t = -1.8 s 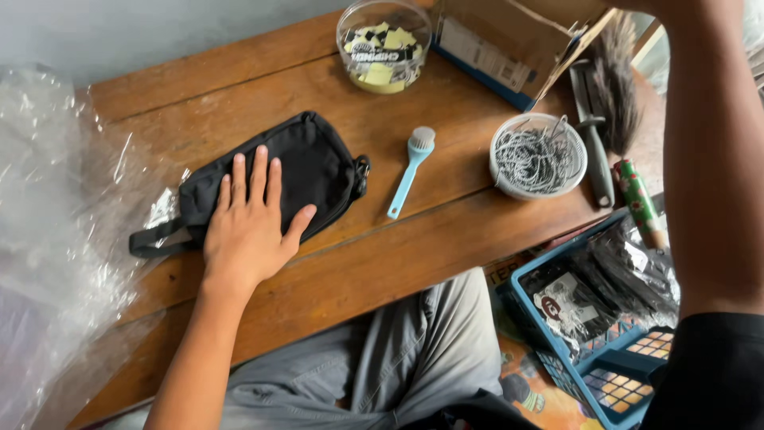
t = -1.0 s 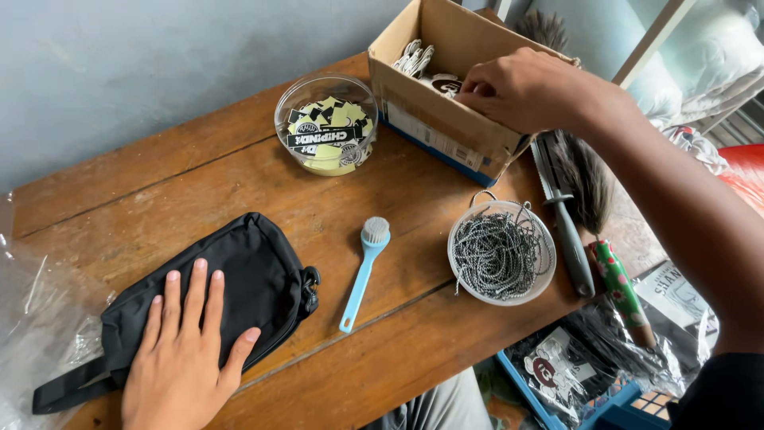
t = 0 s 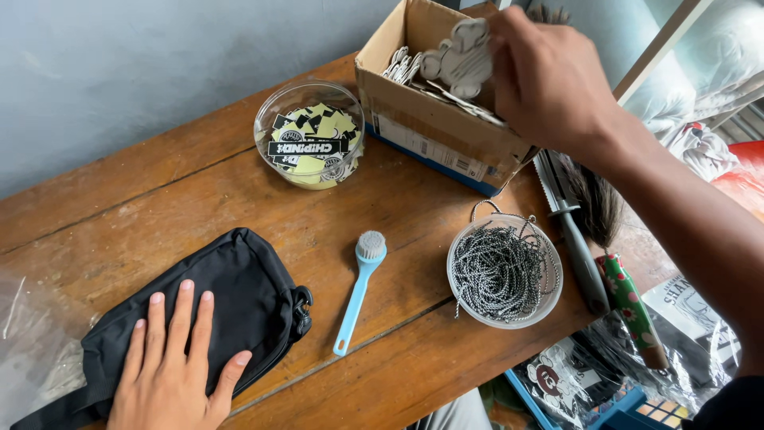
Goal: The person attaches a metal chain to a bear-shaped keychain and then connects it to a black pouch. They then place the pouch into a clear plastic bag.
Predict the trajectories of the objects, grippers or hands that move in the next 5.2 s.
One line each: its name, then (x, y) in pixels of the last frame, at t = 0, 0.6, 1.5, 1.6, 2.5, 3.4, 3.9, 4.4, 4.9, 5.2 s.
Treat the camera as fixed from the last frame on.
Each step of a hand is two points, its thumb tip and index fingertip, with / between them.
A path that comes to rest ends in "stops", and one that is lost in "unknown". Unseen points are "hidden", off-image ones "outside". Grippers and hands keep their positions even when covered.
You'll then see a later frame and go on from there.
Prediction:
brown and white bear-shaped keychain tag: (463, 57) outside outside outside outside outside outside outside outside outside
left hand: (246, 355)/(206, 294) outside outside outside outside outside outside outside outside outside
right hand: (502, 51)/(499, 44) outside (517, 268)/(501, 292) unknown

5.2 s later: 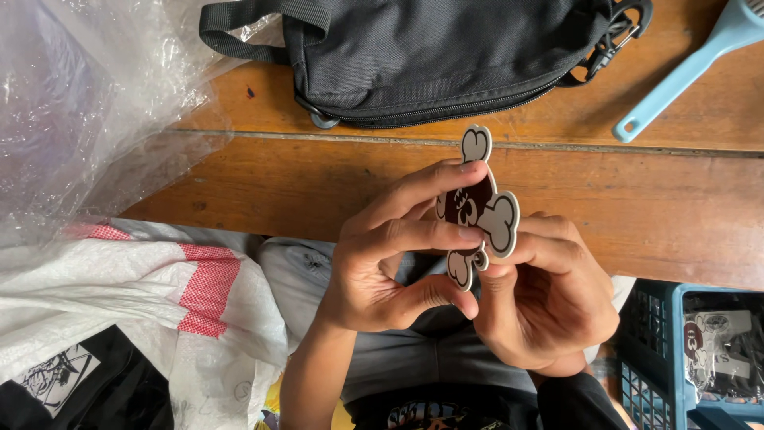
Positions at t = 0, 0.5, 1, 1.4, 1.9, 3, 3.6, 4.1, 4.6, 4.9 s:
black zippered pouch: (442, 55) (442, 55) (442, 55) (442, 55) (442, 55) (442, 55) (442, 55) (442, 55) (444, 11) (454, 26)
brown and white bear-shaped keychain tag: (472, 203) (474, 214) (461, 202) (450, 198) (454, 217) (450, 214) (479, 177) stops
metal ball chain: hidden hidden (469, 253) (450, 247) (411, 238) (451, 261) (553, 229) (518, 221) stops
left hand: (470, 307)/(475, 239) (431, 302)/(483, 256) (444, 249)/(452, 248) (413, 236)/(422, 235) (371, 211)/(376, 207) (425, 228)/(422, 220) (488, 203)/(496, 204) (490, 230)/(500, 209) (320, 120)/(330, 90) (348, 135)/(365, 100)
right hand: (491, 247)/(498, 251) (498, 259)/(530, 249) (478, 256)/(513, 261) (459, 260)/(489, 255) (456, 272)/(459, 274) (498, 253)/(485, 242) (551, 230)/(597, 205) (538, 208)/(520, 213) (516, 199)/(515, 212) (513, 202)/(510, 213)

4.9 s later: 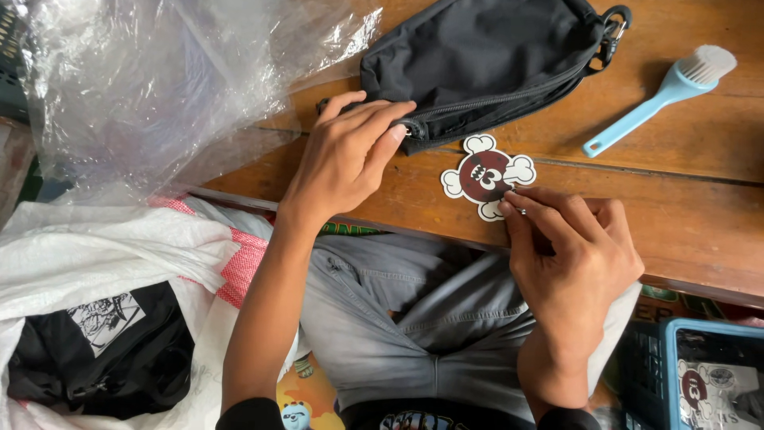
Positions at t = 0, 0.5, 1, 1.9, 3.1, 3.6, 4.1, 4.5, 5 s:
black zippered pouch: (477, 66) (478, 72) (478, 76) (417, 74) (427, 69) (423, 71) (420, 76) (402, 79) (382, 89)
metal ball chain: (516, 204) (515, 203) (513, 202) (523, 200) (526, 202) (524, 202) (521, 201) (506, 183) (507, 159)
left hand: (396, 128)/(411, 108) (384, 119)/(387, 113) (385, 108)/(385, 128) (335, 151)/(353, 109) (448, 78)/(480, 50) (486, 121)/(498, 83) (453, 107)/(493, 86) (467, 94)/(468, 70) (453, 93)/(464, 78)
right hand: (512, 189)/(509, 196) (509, 189)/(506, 196) (506, 190)/(505, 199) (531, 196)/(523, 198) (537, 195)/(529, 198) (531, 195)/(526, 196) (529, 193)/(522, 197) (519, 196)/(512, 195) (501, 165)/(494, 141)

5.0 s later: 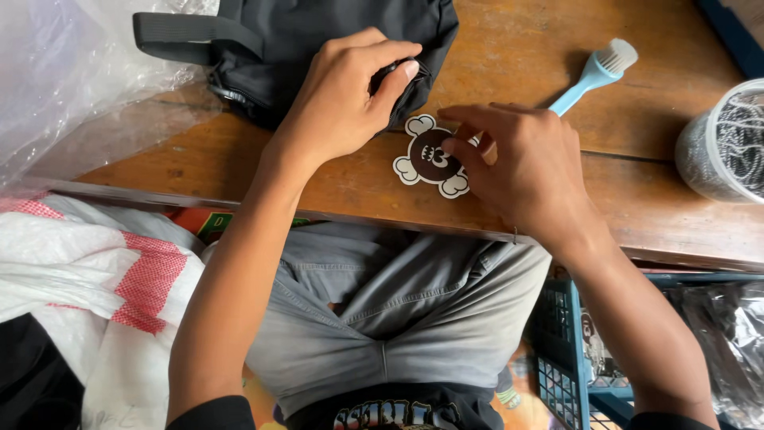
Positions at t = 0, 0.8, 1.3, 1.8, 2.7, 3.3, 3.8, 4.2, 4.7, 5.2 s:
black zippered pouch: (332, 50) (317, 45) (321, 41) (322, 44) (325, 41) (330, 40) (332, 38) (332, 43) (330, 45) (323, 40)
metal ball chain: (460, 135) (423, 80) (416, 80) (411, 70) (414, 88) (406, 87) hidden hidden hidden (406, 69)
left hand: (410, 61)/(419, 46) (402, 75)/(410, 59) (400, 68)/(393, 47) (397, 65)/(390, 41) (405, 71)/(374, 75) (380, 85)/(376, 80) (386, 70)/(399, 83) (404, 82)/(393, 75) (404, 70)/(396, 49) (396, 71)/(391, 41)
right hand: (454, 142)/(446, 117) (433, 84)/(432, 82) (433, 81)/(416, 75) (442, 87)/(409, 69) (457, 96)/(423, 92) (457, 107)/(419, 91) (464, 107)/(418, 92) (462, 103)/(416, 90) (461, 104)/(417, 86) (420, 82)/(416, 81)

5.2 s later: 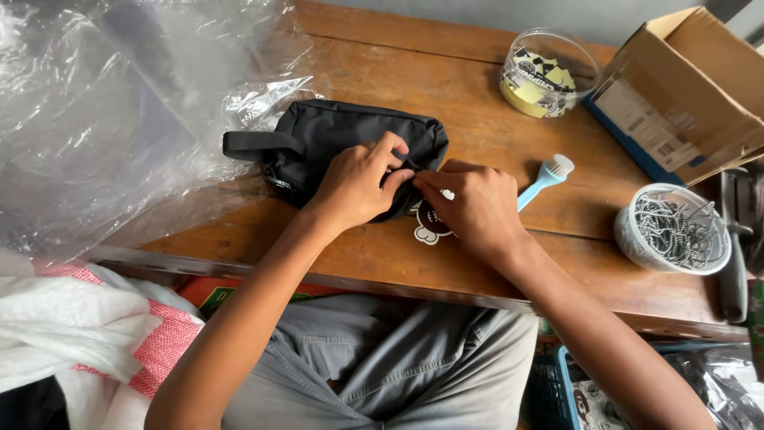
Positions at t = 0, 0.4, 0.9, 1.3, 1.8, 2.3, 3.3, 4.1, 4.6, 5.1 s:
metal ball chain: (413, 176) (412, 171) (405, 166) (414, 168) (420, 172) (437, 178) (453, 178) (438, 163) (427, 165) (425, 164)
left hand: (405, 176)/(402, 157) (401, 175)/(404, 147) (399, 173)/(407, 147) (408, 173)/(415, 165) (409, 172)/(417, 167) (415, 169)/(413, 178) (425, 161)/(424, 157) (422, 158)/(421, 156) stops
right hand: (424, 185)/(420, 183) (430, 185)/(426, 191) (417, 171)/(433, 190) (421, 176)/(423, 174) (424, 178)/(428, 176) (444, 180)/(446, 175) (458, 182)/(456, 174) (441, 166)/(441, 150) (435, 163)/(440, 166) (433, 162)/(439, 169)

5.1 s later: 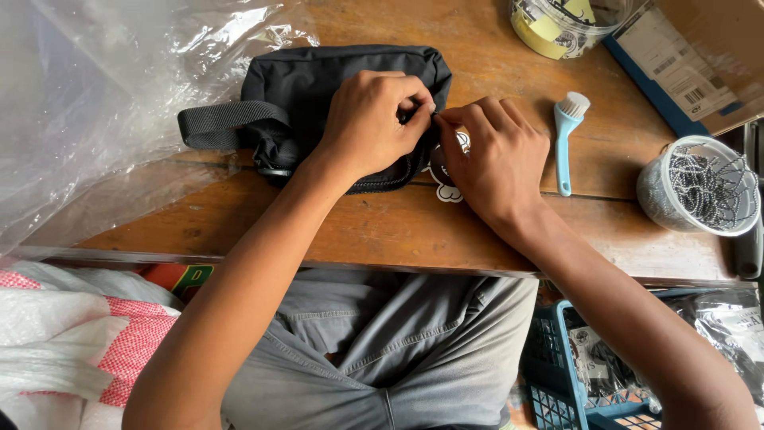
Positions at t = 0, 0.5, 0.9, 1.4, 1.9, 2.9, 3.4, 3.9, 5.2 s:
black zippered pouch: (344, 116) (347, 116) (346, 122) (349, 158) (350, 152) (341, 149) (350, 144) (361, 151) (388, 141)
metal ball chain: (434, 117) (432, 113) (436, 112) (436, 114) (432, 119) (428, 115) (436, 116) (447, 118) (486, 126)
left hand: (428, 106)/(427, 108) (425, 105)/(429, 108) (423, 102)/(427, 112) (419, 109)/(417, 127) (419, 108)/(419, 127) (419, 117)/(411, 122) (430, 109)/(409, 114) (431, 105)/(417, 107) (496, 150)/(488, 121)
right hand: (444, 114)/(452, 123) (442, 117)/(441, 112) (444, 115)/(446, 116) (450, 121)/(437, 114) (444, 120)/(438, 119) (440, 123)/(442, 116) (459, 127)/(449, 127) (513, 153)/(507, 153) (495, 121)/(484, 115)

